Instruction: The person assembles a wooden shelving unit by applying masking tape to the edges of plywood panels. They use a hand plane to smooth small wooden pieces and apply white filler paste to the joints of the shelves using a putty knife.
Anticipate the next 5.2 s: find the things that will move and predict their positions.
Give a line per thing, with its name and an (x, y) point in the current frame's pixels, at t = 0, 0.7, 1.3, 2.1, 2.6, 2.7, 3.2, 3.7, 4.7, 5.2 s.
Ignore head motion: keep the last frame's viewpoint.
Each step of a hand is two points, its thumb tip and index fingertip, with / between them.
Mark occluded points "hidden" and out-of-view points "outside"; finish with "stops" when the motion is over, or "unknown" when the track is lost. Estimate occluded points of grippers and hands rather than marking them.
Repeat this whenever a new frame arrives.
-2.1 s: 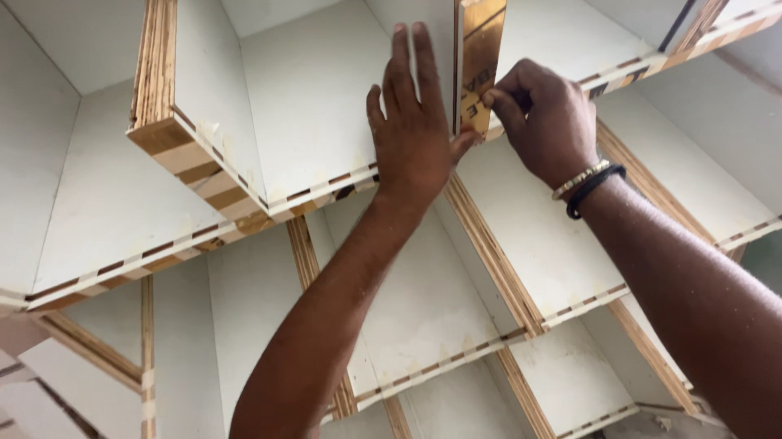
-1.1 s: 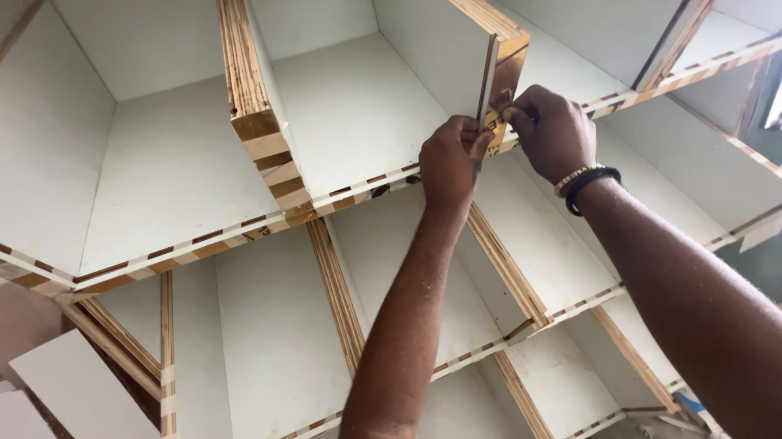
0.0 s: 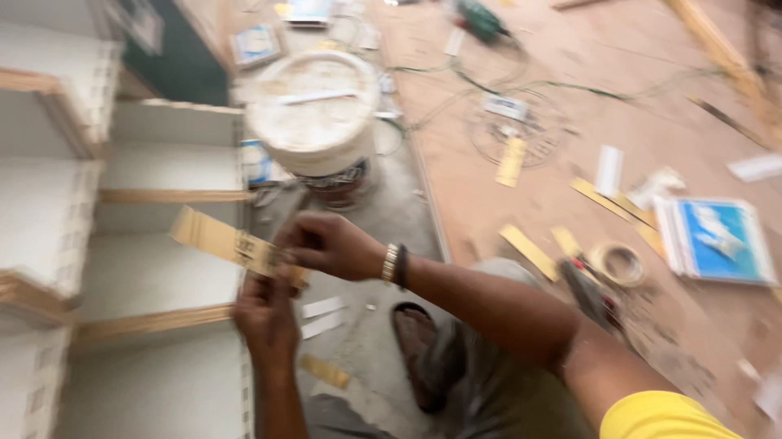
gold laminate strip with printed film and white back: (238, 248) (456, 300) (470, 297) (457, 294) (462, 290) (464, 288) (471, 314) (493, 330) (493, 334) (492, 338)
left hand: (277, 263)/(281, 271) (461, 301)/(468, 292) (447, 294)/(479, 296) (455, 296)/(456, 299) (454, 298)/(465, 298) (463, 298)/(467, 298) (465, 308)/(468, 297) (438, 343)/(473, 312) (502, 331)/(506, 337) (501, 334)/(504, 341)
right hand: (290, 257)/(287, 246) (560, 429)/(565, 432) (478, 352)/(469, 325) (495, 338)/(490, 331) (498, 331)/(499, 324) (505, 325)/(502, 320) (520, 310)/(519, 299) (532, 311)/(526, 301) (507, 316)/(506, 309) (507, 320)/(508, 312)

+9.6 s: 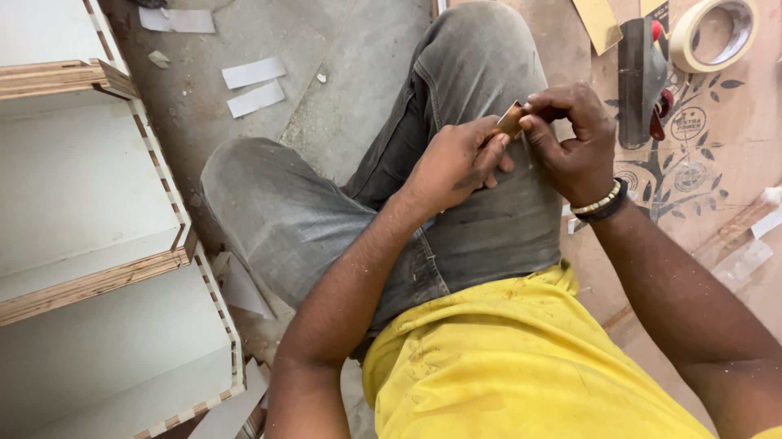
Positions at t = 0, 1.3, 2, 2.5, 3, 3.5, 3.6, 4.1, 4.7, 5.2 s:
gold laminate strip with printed film and white back: (499, 137) (506, 139) (511, 148) (519, 188) (587, 80) (546, 65) (538, 70) (545, 40) (560, 56) (556, 70)
hand plane with red knob: (643, 82) (643, 82) (643, 82) (643, 82) (643, 82) (643, 82) (629, 91) (635, 98) (619, 65) (615, 77)
left hand: (508, 139)/(509, 138) (511, 115)/(535, 111) (525, 124)/(541, 121) (521, 158)/(532, 168) (590, 91)/(584, 83) (579, 76)/(586, 26) (569, 76)/(579, 28) (572, 52)/(586, 5) (588, 53)/(592, 33) (591, 59)/(581, 65)
right hand: (525, 112)/(534, 103) (540, 116)/(557, 95) (558, 135)/(569, 126) (483, 153)/(494, 134) (613, 102)/(622, 53) (604, 35)/(635, 12) (588, 36)/(621, 1) (652, 76)/(683, 54) (623, 64)/(646, 52) (659, 37)/(645, 62)

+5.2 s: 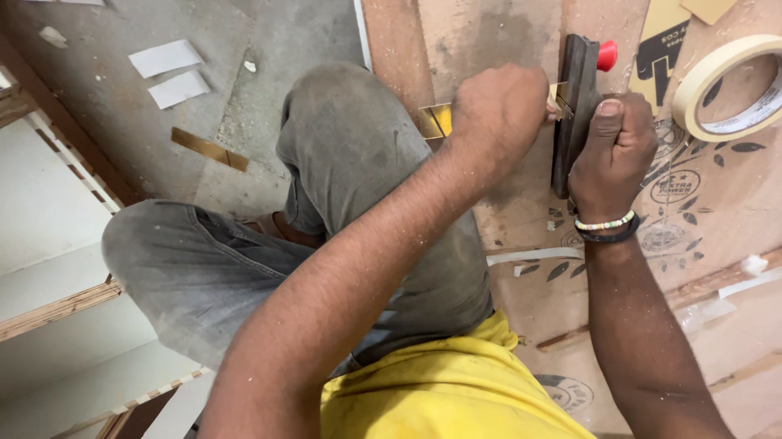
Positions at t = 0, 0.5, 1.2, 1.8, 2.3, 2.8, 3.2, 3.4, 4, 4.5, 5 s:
hand plane with red knob: (577, 115) (558, 98) (555, 119) (534, 155) (532, 159) (547, 168) (548, 155) (531, 182) (506, 175) (528, 195) (514, 208)
left hand: (534, 104)/(523, 107) (533, 96)/(524, 94) (534, 100)/(524, 91) (531, 79)/(529, 82) (531, 84)/(530, 82) (537, 79)/(536, 80) (538, 80)/(537, 78) (544, 81)/(539, 79) (543, 90)/(541, 83) (549, 82)/(547, 78) (538, 83)/(538, 76)
right hand: (613, 98)/(600, 118) (607, 94)/(599, 122) (614, 67)/(606, 88) (601, 86)/(595, 107) (602, 89)/(600, 112) (611, 77)/(606, 100) (617, 64)/(612, 92) (608, 92)/(603, 114) (608, 71)/(603, 97) (618, 56)/(611, 84) (610, 60)/(606, 86)

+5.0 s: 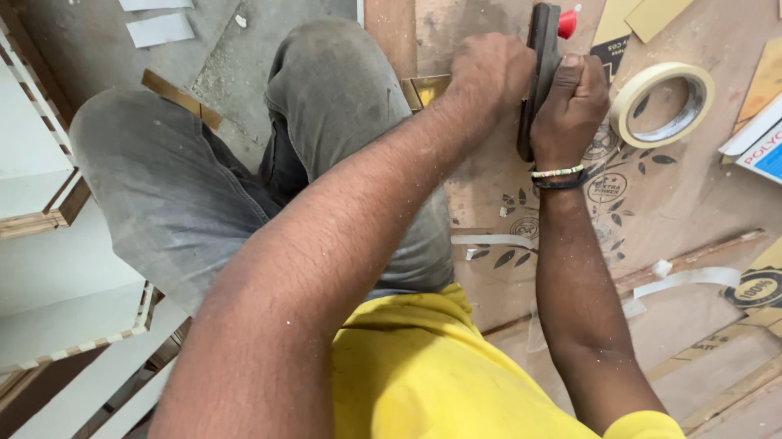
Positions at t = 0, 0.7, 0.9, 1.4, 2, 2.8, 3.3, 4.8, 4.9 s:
gold laminate strip with printed film and white back: (466, 90) (467, 90) (460, 84) (464, 81) (463, 72) (463, 86) (467, 84) (467, 66) (468, 73)
hand plane with red knob: (541, 80) (551, 85) (543, 89) (534, 90) (530, 95) (536, 100) (542, 78) (553, 32) (547, 58)
left hand: (511, 81)/(510, 76) (514, 96)/(495, 95) (511, 88)/(480, 76) (514, 74)/(488, 67) (513, 56)/(491, 33) (522, 12)/outside (526, 19)/outside (533, 6)/outside (534, 6)/outside
right hand: (575, 62)/(568, 89) (592, 53)/(582, 79) (581, 60)/(573, 90) (566, 69)/(560, 97) (561, 68)/(556, 93) (567, 80)/(560, 103) (574, 61)/(570, 85) (587, 27)/(575, 52) (585, 41)/(574, 61)

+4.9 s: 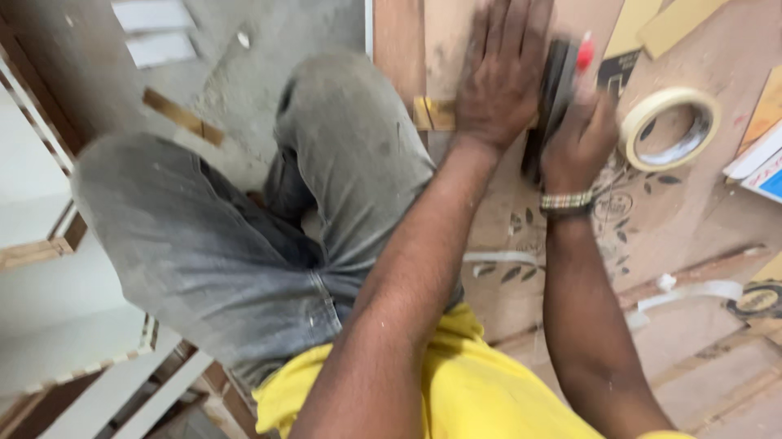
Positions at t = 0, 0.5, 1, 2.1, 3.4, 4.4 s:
gold laminate strip with printed film and white back: (477, 115) (479, 112) (468, 99) (362, 374) (317, 319) (147, 423)
hand plane with red knob: (552, 107) (555, 109) (559, 60) (565, 159) stops
left hand: (541, 57)/(543, 2) (549, 49)/outside (522, 48)/outside (372, 386)/(370, 334) (325, 319)/(318, 285) outside
right hand: (589, 93)/(578, 107) (595, 86)/(584, 104) (601, 56)/(588, 70) (409, 363)/(430, 303) (356, 295)/(361, 304) (183, 364)/(191, 355)

